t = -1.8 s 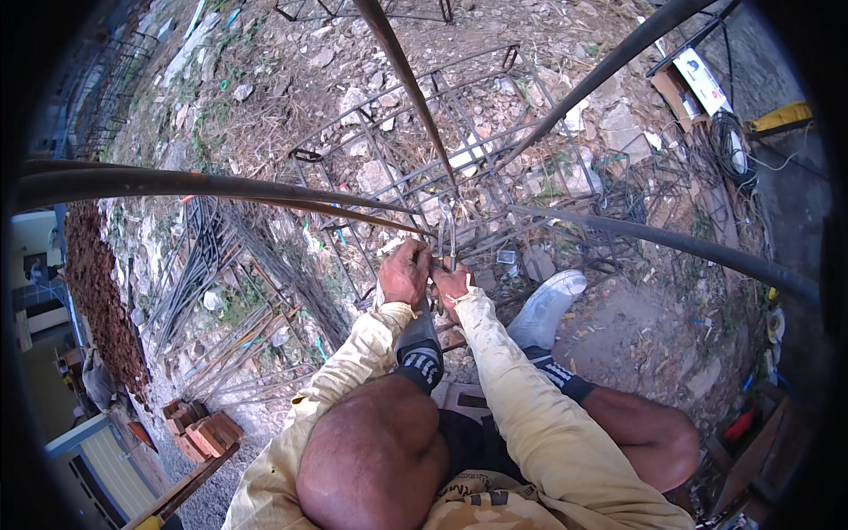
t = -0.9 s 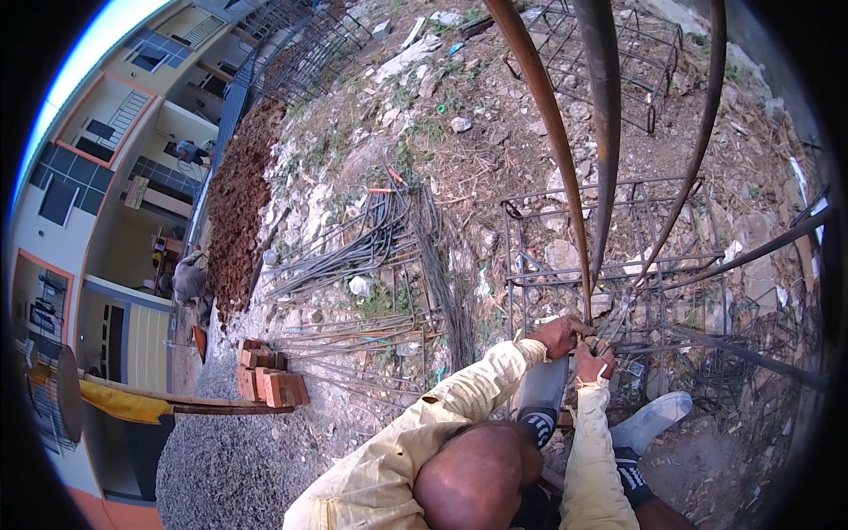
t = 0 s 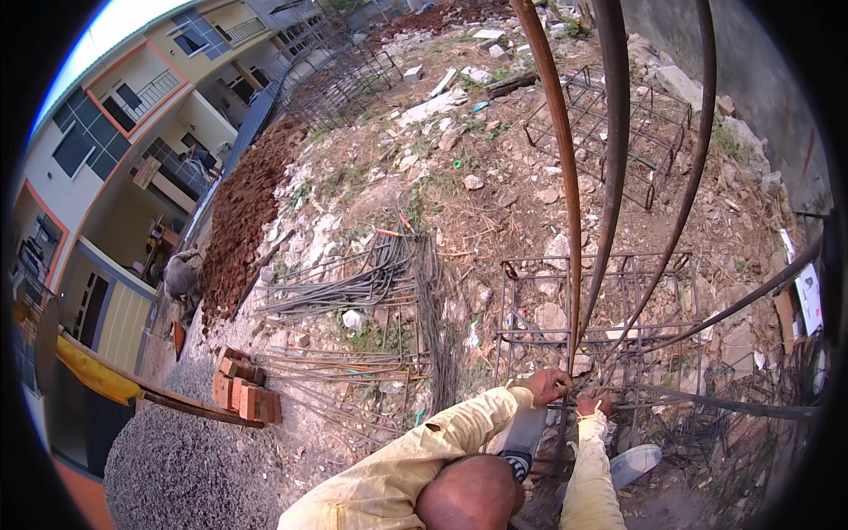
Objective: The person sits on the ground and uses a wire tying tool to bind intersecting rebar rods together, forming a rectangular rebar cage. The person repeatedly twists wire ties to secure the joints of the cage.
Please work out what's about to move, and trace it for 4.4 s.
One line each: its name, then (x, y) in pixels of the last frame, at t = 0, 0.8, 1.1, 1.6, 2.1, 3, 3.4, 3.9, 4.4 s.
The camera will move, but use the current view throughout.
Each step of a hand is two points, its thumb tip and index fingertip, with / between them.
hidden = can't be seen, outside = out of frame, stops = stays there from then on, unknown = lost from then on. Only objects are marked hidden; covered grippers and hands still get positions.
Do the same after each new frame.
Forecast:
metal wire-tying pincers: (596, 384) (592, 384) (588, 385) (601, 394) (592, 414) (562, 423) (563, 416) (564, 416) (551, 428)
long rusty rebar rod: (570, 179) (570, 179) (515, 242) (525, 229) (510, 232) (521, 260) (533, 262) (516, 284) (470, 322)
left hand: (568, 391)/(568, 387) (542, 282)/(532, 229) (587, 206)/(578, 165) (561, 248)/(550, 192) (491, 172)/(537, 191) (471, 270)/(546, 278) (461, 286)/(548, 293) (440, 353)/(561, 354) (400, 471)/(537, 451)
right hand: (576, 411)/(586, 400) (566, 403)/(574, 408) (563, 398)/(569, 403) (570, 398)/(571, 408) (579, 429)/(586, 426) (559, 442)/(558, 429) (562, 431)/(561, 423) (554, 437)/(573, 422) (534, 444)/(538, 445)

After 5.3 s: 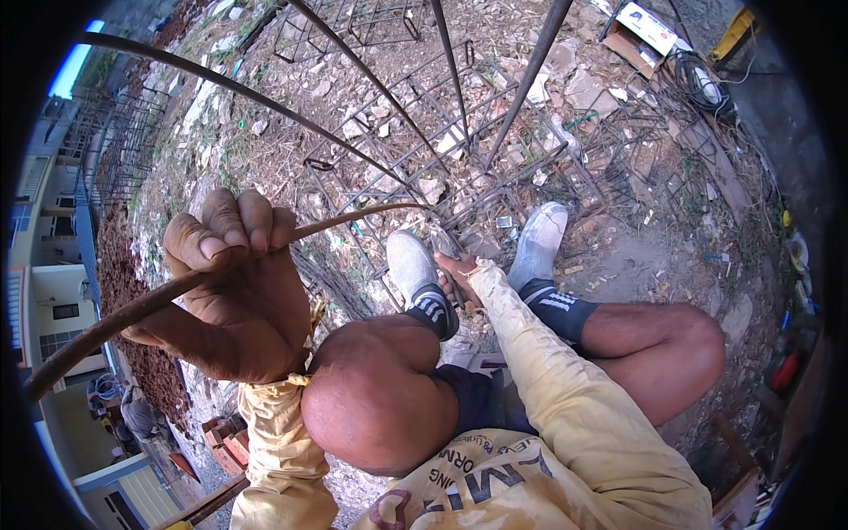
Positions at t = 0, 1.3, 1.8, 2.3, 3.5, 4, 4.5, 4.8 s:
long rusty rebar rod: (299, 233) (334, 256) (327, 266) (338, 256) (342, 266) (332, 252) (331, 258) (341, 267)
left hand: (127, 350)/(210, 261) (172, 440)/(232, 343) (191, 460)/(240, 365) (182, 445)/(239, 356) (188, 454)/(241, 364) (171, 435)/(225, 343) (182, 453)/(230, 354) (205, 477)/(249, 377)
right hand: (436, 258)/(438, 272) (450, 275)/(461, 260) (455, 267)/(462, 253) (455, 261)/(454, 247) (453, 276)/(454, 266) (456, 276)/(459, 263) (451, 268)/(453, 260) (443, 266)/(452, 267)

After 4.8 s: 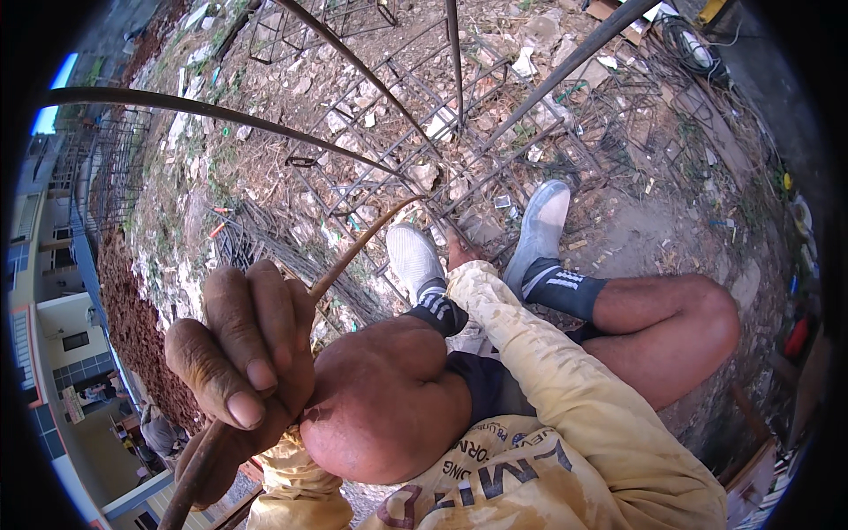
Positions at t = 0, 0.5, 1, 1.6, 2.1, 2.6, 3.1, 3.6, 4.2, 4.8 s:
long rusty rebar rod: (319, 289) (316, 287) (343, 323) (339, 324) (338, 320) (326, 308) (311, 298) (312, 286) (307, 269) (334, 312)
left hand: (214, 519)/(237, 423) (209, 508)/(233, 421) outside/(305, 484) (251, 516)/(305, 482) (274, 516)/(309, 478) (245, 511)/(266, 458) (207, 505)/(231, 435) (204, 493)/(226, 425) (179, 465)/(210, 403) (265, 515)/(285, 466)
right hand: (443, 254)/(452, 253) (436, 247)/(433, 264) (451, 238)/(433, 264) (438, 248)/(443, 263) (459, 235)/(440, 266) (446, 240)/(447, 263) (447, 250)/(463, 251) (452, 245)/(465, 249) (453, 237)/(449, 258) (463, 250)/(482, 227)

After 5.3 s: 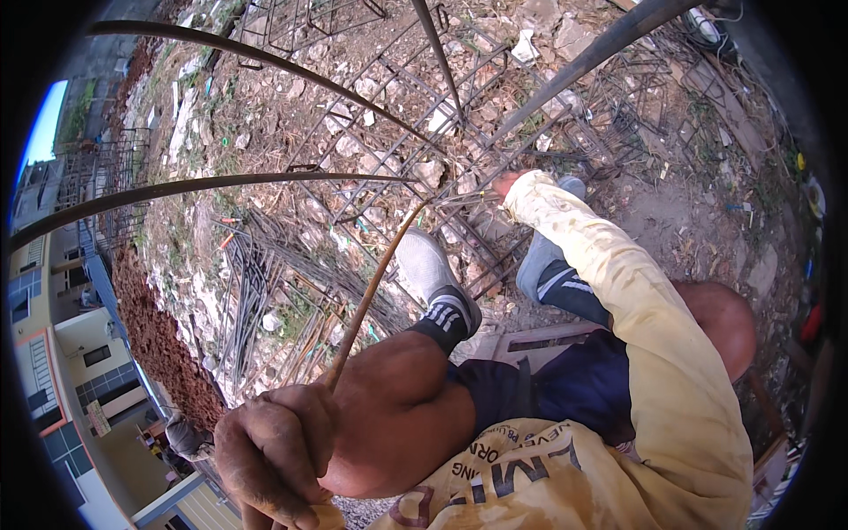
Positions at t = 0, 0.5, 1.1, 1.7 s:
metal wire-tying pincers: (470, 200) (481, 196) (463, 225) (460, 219)
long rusty rebar rod: (339, 363) (344, 372) (325, 361) (314, 357)
left hand: outside/(326, 510) outside outside/(285, 507) outside/(254, 494)
right hand: (496, 206)/(500, 190) (508, 191)/(514, 181) (473, 257)/(485, 239) (483, 241)/(479, 219)

